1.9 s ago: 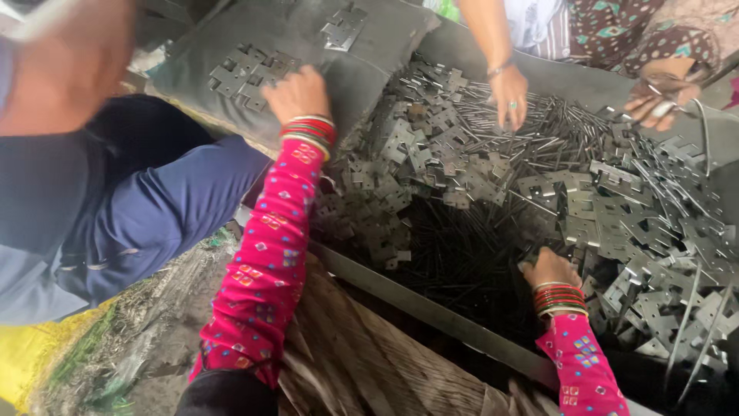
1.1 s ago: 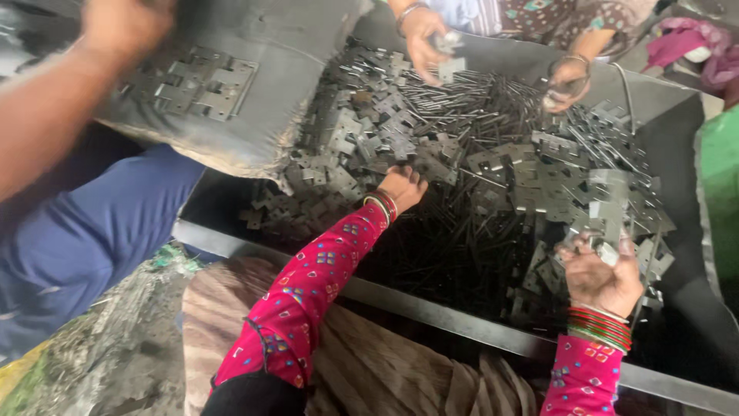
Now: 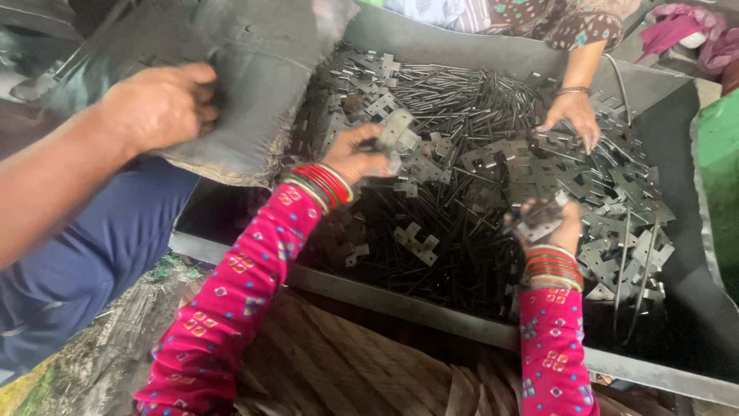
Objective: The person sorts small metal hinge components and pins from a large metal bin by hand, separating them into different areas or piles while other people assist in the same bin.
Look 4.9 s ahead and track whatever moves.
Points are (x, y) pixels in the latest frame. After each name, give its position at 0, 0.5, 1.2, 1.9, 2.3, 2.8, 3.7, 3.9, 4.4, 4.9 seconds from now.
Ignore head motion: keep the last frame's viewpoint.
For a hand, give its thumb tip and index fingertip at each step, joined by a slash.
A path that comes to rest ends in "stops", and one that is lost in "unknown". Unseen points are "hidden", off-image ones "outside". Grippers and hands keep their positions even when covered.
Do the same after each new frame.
steel hinge leaf: (540, 217) (448, 209) (488, 195) (524, 225) (500, 206) (456, 217) (270, 85) hidden hidden hidden
notched steel hinge leaf: (416, 243) (416, 243) (416, 243) (435, 251) (435, 202) (445, 224) (256, 102) hidden hidden hidden
notched steel hinge leaf: (396, 135) (381, 157) hidden hidden hidden hidden hidden hidden hidden hidden
steel hinge leaf: hidden hidden hidden hidden hidden hidden (507, 182) (548, 215) (474, 235) (525, 214)
steel hinge pin: hidden hidden hidden hidden hidden hidden hidden hidden (467, 233) (491, 227)
left hand: (393, 162)/(395, 135) (383, 170)/(376, 173) (392, 188)/(402, 170) (431, 248)/(427, 242) (431, 200)/(427, 193) (442, 238)/(439, 223) (389, 175)/(396, 160) (407, 198)/(408, 193) (410, 194)/(412, 188) (436, 184)/(430, 175)
right hand: (559, 198)/(546, 198) (438, 215)/(446, 201) (472, 225)/(481, 210) (542, 195)/(516, 200) (490, 210)/(502, 210) (462, 195)/(432, 213) (501, 201)/(508, 198) (588, 213)/(573, 210) (466, 239)/(482, 236) (515, 218)/(520, 214)

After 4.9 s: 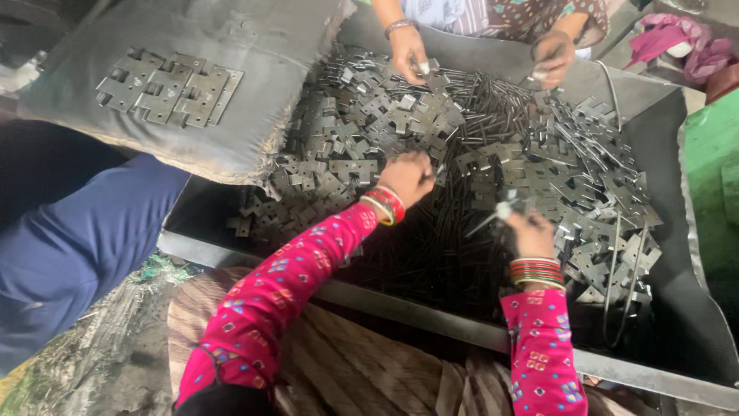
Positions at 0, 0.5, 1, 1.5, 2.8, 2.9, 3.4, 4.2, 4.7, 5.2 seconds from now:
U-shaped metal tongs: (624, 277) (624, 277) (624, 277) (616, 238) (439, 218) (463, 222) (468, 196) (436, 194) (526, 185) (477, 185)
steel hinge leaf: (517, 210) (486, 238) (418, 139) (216, 80) hidden hidden hidden hidden hidden hidden
notched steel hinge leaf: (430, 169) (431, 200) (404, 159) (209, 88) hidden hidden hidden hidden hidden hidden
left hand: (430, 180)/(424, 171) (452, 193)/(441, 181) (394, 159)/(393, 140) (235, 79)/(229, 74) (384, 190)/(396, 168) (413, 207)/(418, 188) (440, 230)/(445, 236) (405, 235)/(401, 232) (464, 193)/(458, 187) (437, 218)/(444, 184)
right hand: (507, 214)/(512, 210) (509, 213)/(489, 207) (508, 223)/(514, 211) (582, 269)/(621, 264) (452, 237)/(441, 206) (461, 238)/(452, 202) (470, 164)/(491, 151) (439, 160)/(456, 157) (571, 137)/(595, 148) (510, 156)/(524, 165)

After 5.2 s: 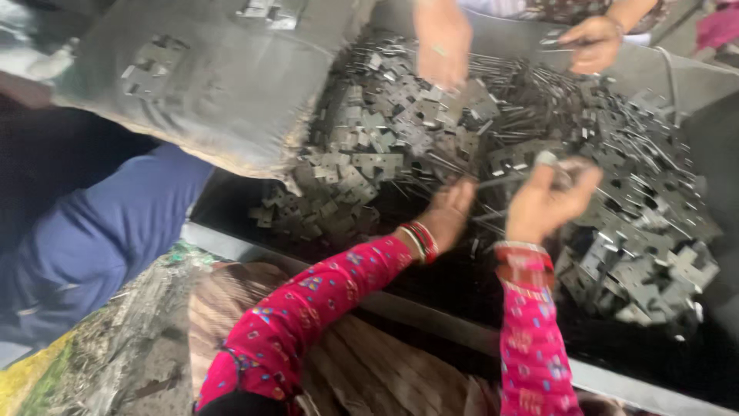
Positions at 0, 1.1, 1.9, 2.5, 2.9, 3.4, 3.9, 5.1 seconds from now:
U-shaped metal tongs: (508, 191) (358, 157) (388, 184) (377, 204) (442, 230) (479, 257) (518, 215) (627, 279)
left hand: (461, 220)/(471, 185) (422, 195)/(442, 149) (426, 206)/(441, 181) (425, 188)/(436, 168) (410, 175)/(419, 153) (420, 190)/(420, 183) (440, 201)/(424, 198) (616, 277)/(664, 271)
right hand: (545, 161)/(560, 171) (397, 177)/(395, 157) (445, 227)/(440, 202) (409, 213)/(408, 212) (483, 239)/(467, 215) (521, 294)/(513, 255) (509, 274)/(504, 261) (526, 299)/(541, 298)

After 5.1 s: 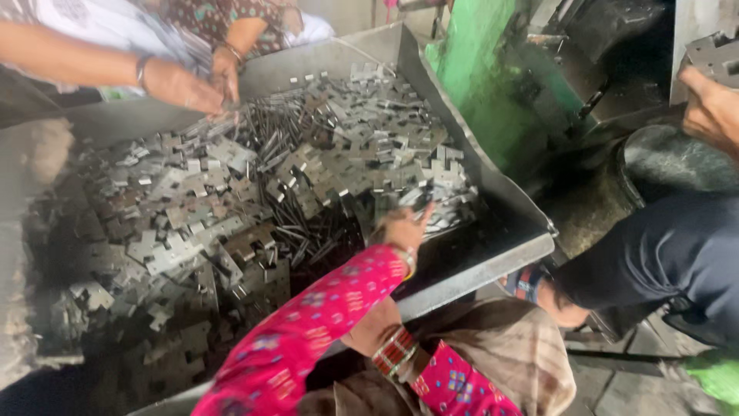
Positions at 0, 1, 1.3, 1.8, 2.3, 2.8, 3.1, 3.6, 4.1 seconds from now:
U-shaped metal tongs: (387, 248) (430, 241) (412, 282) stops
steel hinge leaf: hidden hidden hidden hidden (315, 274) (307, 276) (324, 260) (278, 290) outside
notched steel hinge leaf: hidden hidden hidden hidden hidden (263, 312) (176, 308) (252, 309) outside
left hand: (412, 232)/(434, 205) (407, 260)/(394, 221) (290, 265)/(281, 245) (260, 317)/(249, 297) (269, 334)/(277, 326) (267, 330)/(271, 322) (182, 289)/(168, 261) (277, 309)/(263, 284) outside
right hand: (335, 321)/(349, 309) (331, 321)/(350, 322) (328, 324)/(346, 320) (330, 288)/(332, 274) (321, 302)/(323, 268) (308, 281)/(318, 269) (315, 271)/(317, 258) (279, 272)/(272, 279) (343, 296)/(324, 276)

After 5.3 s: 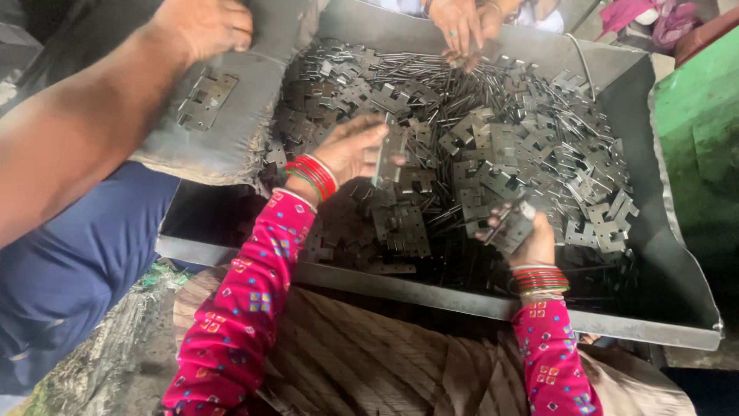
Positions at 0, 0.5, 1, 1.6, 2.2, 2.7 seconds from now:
steel hinge leaf: (512, 228) (429, 186) (201, 87) (205, 100) stops
notched steel hinge leaf: (389, 153) (416, 181) (178, 85) (184, 97) stops
steel hinge leaf: hidden hidden (486, 183) (584, 226) (451, 212) (444, 213)
left hand: (384, 138)/(397, 121) (406, 195)/(409, 174) (170, 73)/(156, 49) (415, 238)/(415, 235) (408, 223)/(412, 217) (453, 233)/(442, 208)
right hand: (531, 210)/(511, 210) (441, 211)/(445, 207) (453, 203)/(483, 190) (610, 214)/(575, 209) (458, 226)/(451, 209) (457, 197)/(439, 212)

